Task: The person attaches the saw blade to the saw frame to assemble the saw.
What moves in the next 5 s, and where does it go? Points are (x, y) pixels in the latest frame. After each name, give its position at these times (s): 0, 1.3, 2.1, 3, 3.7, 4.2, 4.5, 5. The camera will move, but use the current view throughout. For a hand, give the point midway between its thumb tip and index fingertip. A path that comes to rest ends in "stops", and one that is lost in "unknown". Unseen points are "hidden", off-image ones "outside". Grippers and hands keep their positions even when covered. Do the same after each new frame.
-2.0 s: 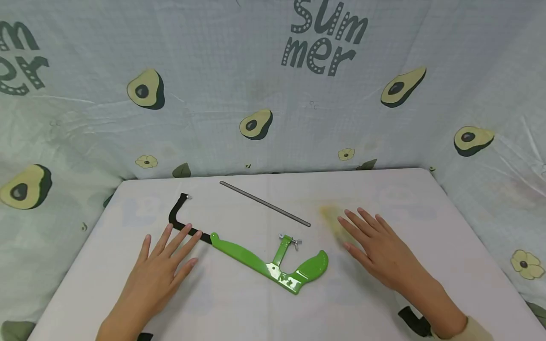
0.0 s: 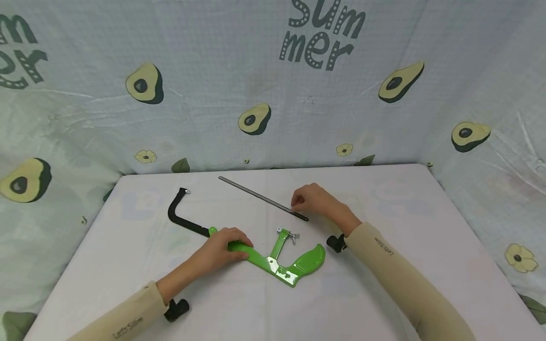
thin metal saw blade: (263, 198) (263, 198) (263, 198) (254, 196) (246, 190) (238, 194) (237, 202) (233, 208)
right hand: (289, 209) (287, 213) (286, 212) (285, 209) (277, 209) (268, 212) (264, 215) (260, 219)

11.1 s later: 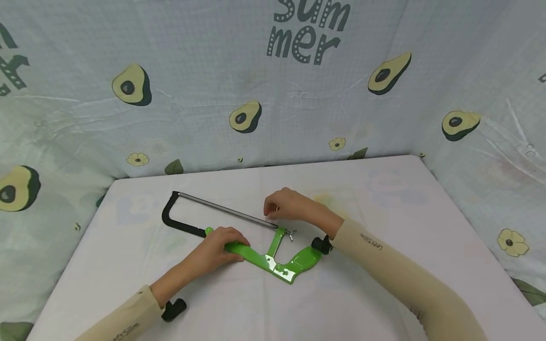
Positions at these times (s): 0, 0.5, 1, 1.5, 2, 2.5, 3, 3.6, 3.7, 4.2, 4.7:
left hand: (243, 253) (242, 252) (244, 248) (269, 247) (269, 246) (268, 246) stops
right hand: (264, 218) (277, 222) (290, 225) (291, 231) (288, 234) (286, 231) (288, 227) (289, 230) (290, 230) (286, 234) (285, 234)

